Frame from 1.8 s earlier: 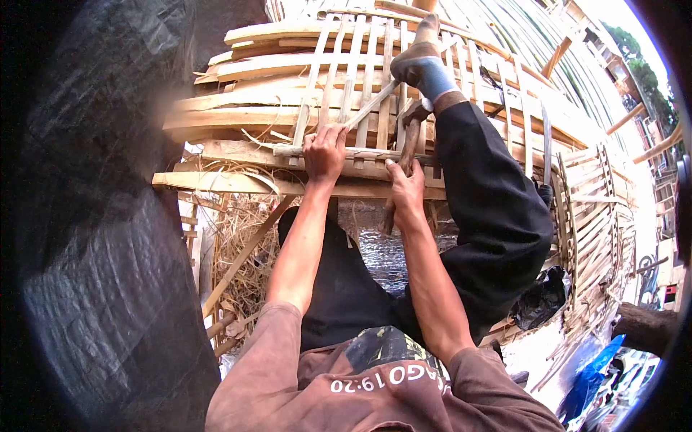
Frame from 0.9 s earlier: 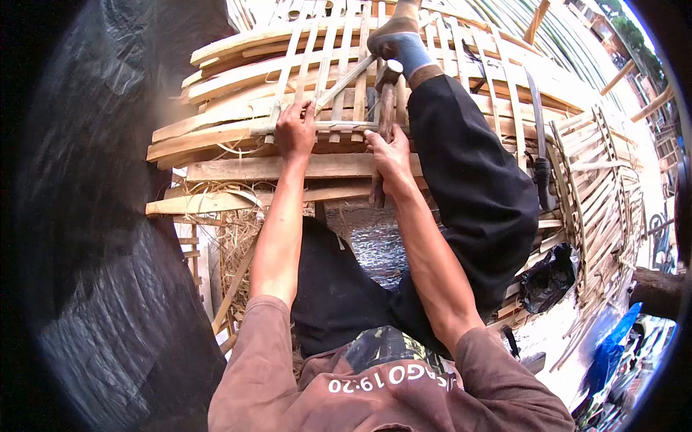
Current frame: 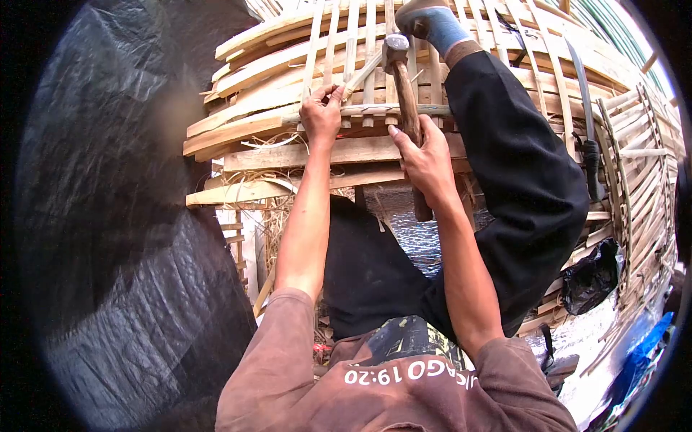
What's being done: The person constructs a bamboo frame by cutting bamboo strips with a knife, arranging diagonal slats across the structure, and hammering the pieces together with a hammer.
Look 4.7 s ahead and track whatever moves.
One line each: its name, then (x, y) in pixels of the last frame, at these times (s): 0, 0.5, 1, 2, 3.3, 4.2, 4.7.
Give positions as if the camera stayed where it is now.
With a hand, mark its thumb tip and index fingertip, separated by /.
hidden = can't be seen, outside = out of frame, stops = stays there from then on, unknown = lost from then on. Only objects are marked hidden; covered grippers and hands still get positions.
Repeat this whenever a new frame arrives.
wooden-handled hammer: (407, 103) (415, 117) (407, 123) (418, 149) (408, 151) (405, 146) (402, 143)
narrow bamboo brace strip: (368, 68) (383, 53) (383, 54) (393, 52) (390, 49) (377, 64) (373, 67)
right hand: (394, 132)/(404, 134) (402, 145)/(412, 151) (394, 152)/(404, 155) (407, 178)/(415, 176) (397, 178)/(407, 181) (395, 176)/(404, 175) (391, 175)/(399, 172)

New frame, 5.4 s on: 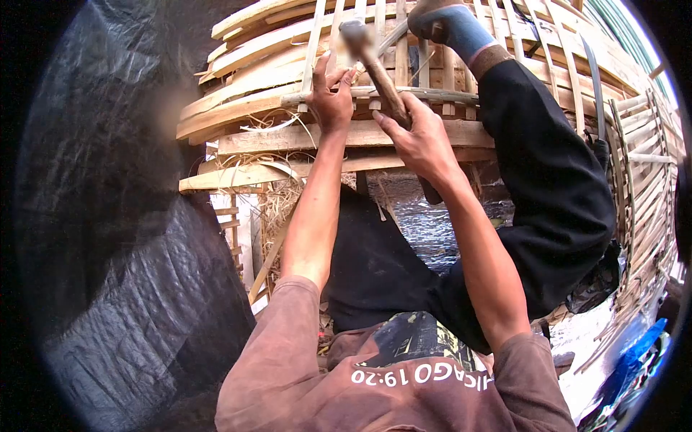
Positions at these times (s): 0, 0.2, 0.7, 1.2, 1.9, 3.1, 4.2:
wooden-handled hammer: (386, 89) (376, 93) (377, 80) (387, 91) (379, 97) (385, 96) (364, 85)
narrow bamboo brace strip: (394, 37) (389, 40) (387, 37) (394, 36) (386, 41) (388, 43) (376, 50)
left hand: (352, 73)/(325, 58) (349, 74)/(321, 59) (350, 71)/(322, 62) (350, 71)/(342, 69) stops
right hand: (377, 115)/(392, 108) (371, 118)/(383, 111) (371, 105)/(387, 105) (379, 113)/(392, 109) (370, 123)/(385, 121) (376, 118)/(390, 118) (365, 110)/(379, 105)

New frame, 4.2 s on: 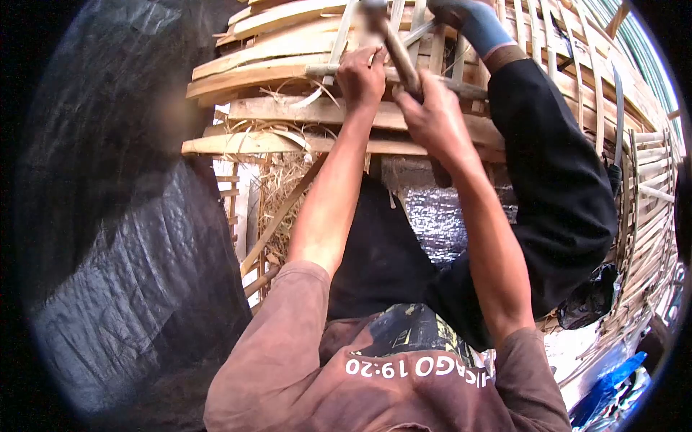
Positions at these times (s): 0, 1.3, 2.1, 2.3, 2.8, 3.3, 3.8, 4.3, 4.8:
wooden-handled hammer: (403, 65) (406, 73) (415, 63) (407, 77) (425, 65) (431, 62) (410, 70) (427, 64) (411, 66)
narrow bamboo brace strip: (419, 32) (413, 35) (420, 31) (413, 36) (396, 50) (401, 44) (418, 29) (395, 46) (415, 32)
left hand: (384, 53)/(376, 50) (386, 50)/(378, 49) (385, 52)/(378, 52) (386, 51)/(379, 51) (385, 51)/(378, 51) (390, 52)/(378, 51) (341, 47)/(329, 37) (397, 58)/(377, 44) (384, 49)/(378, 51)
right hand: (401, 91)/(415, 88) (407, 97)/(417, 91) (405, 87)/(415, 84) (403, 97)/(414, 91) (411, 80)/(420, 78) (422, 91)/(431, 88) (407, 98)/(419, 86) (413, 91)/(428, 92) (403, 87)/(418, 82)

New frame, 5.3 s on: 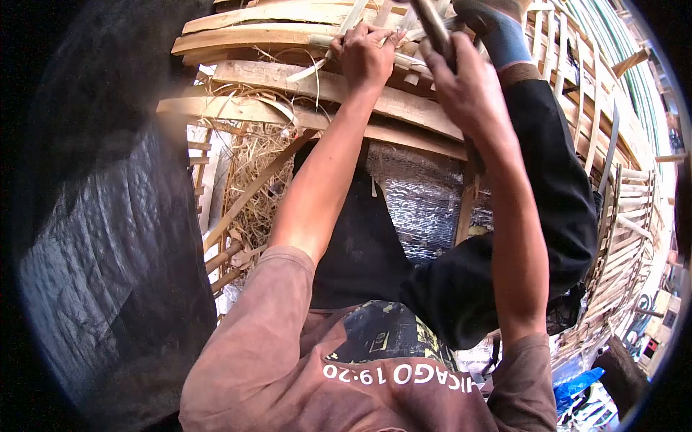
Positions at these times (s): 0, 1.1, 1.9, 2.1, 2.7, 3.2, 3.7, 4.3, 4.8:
wooden-handled hammer: (438, 38) (449, 34) (429, 54) (448, 39) (448, 39) (447, 39) (457, 55) (452, 50) (439, 53)
narrow bamboo brace strip: (414, 35) (421, 34) (443, 26) (420, 36) stops
left hand: (401, 35)/(389, 33) (400, 36)/(389, 35) (401, 38)/(388, 37) (399, 39)/(388, 38) (401, 38)/(388, 39) (400, 36)/(388, 36) (374, 39)/(376, 27) (332, 22)/(334, 13) (327, 26)/(330, 14)
right hand: (428, 50)/(446, 55) (437, 46)/(454, 46) (428, 76)/(442, 70) (434, 55)/(452, 52) (436, 58)/(454, 54) (437, 64)/(452, 59) (451, 82)/(464, 80) (438, 72)/(454, 69) (427, 81)/(442, 75)

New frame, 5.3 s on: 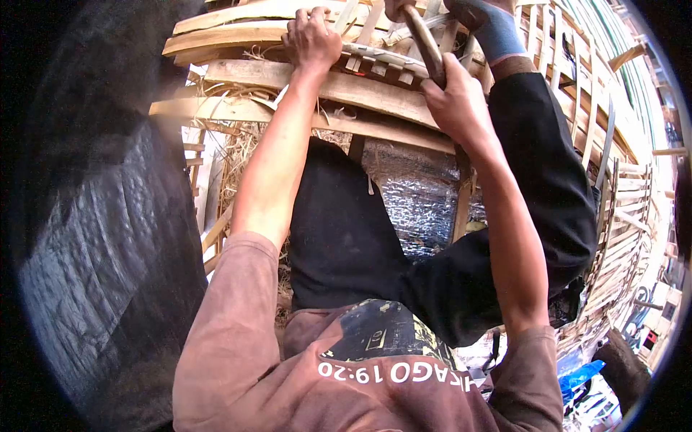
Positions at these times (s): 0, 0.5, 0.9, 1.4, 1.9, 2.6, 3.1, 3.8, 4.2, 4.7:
wooden-handled hammer: (428, 50) (433, 67) (452, 71) (440, 72) (424, 68) (440, 51) (431, 47) (440, 43) (439, 43) (427, 52)
narrow bamboo brace strip: (435, 22) (435, 22) (414, 31) (401, 33) stops
left hand: (321, 22)/(326, 11) (334, 17)/(327, 4) (404, 33)/(391, 28) (394, 25)/(384, 26) (349, 24)/(347, 15) (313, 26)/(312, 17) (310, 26)/(313, 12) (310, 32)/(317, 17) (313, 31)/(315, 18) (318, 29)/(315, 18)
right hand: (427, 76)/(438, 67) (423, 99)/(434, 90) (437, 101)/(447, 96) (428, 101)/(438, 87) (420, 97)/(429, 83) (424, 82)/(440, 72) (423, 76)/(440, 66) (430, 79)/(444, 70) (429, 80)/(442, 70) (423, 94)/(434, 83)

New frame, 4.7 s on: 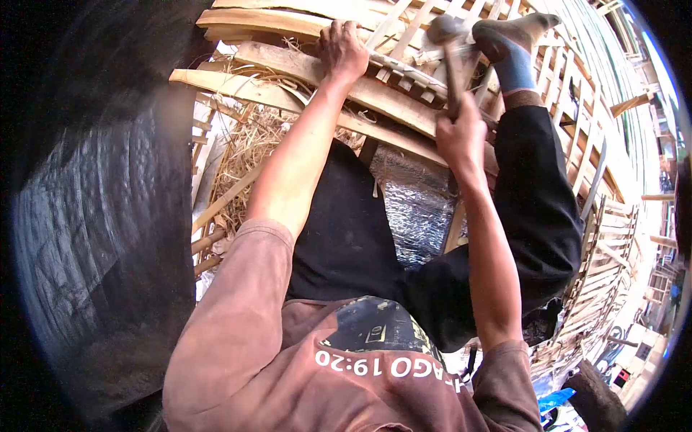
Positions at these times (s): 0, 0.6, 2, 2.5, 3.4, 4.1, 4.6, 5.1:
wooden-handled hammer: (454, 76) (463, 75) (440, 181) (433, 172) (455, 166) (443, 64) (457, 43) (446, 46)
narrow bamboo brace strip: (430, 55) (430, 55) (430, 55) (486, 50) (481, 48) (428, 53) stops
left hand: (356, 34)/(355, 24) (355, 38)/(357, 29) (382, 53)/(374, 35) (432, 70)/(430, 41) (425, 68)/(421, 40) (368, 39)/(369, 25) (361, 39)/(368, 21) (359, 39)/(368, 21)
right hand: (444, 111)/(454, 104) (443, 106)/(453, 103) (419, 213)/(426, 206) (415, 204)/(422, 202) (435, 196)/(440, 192) (433, 89)/(452, 90) (465, 63)/(480, 62) (457, 72)/(472, 70)

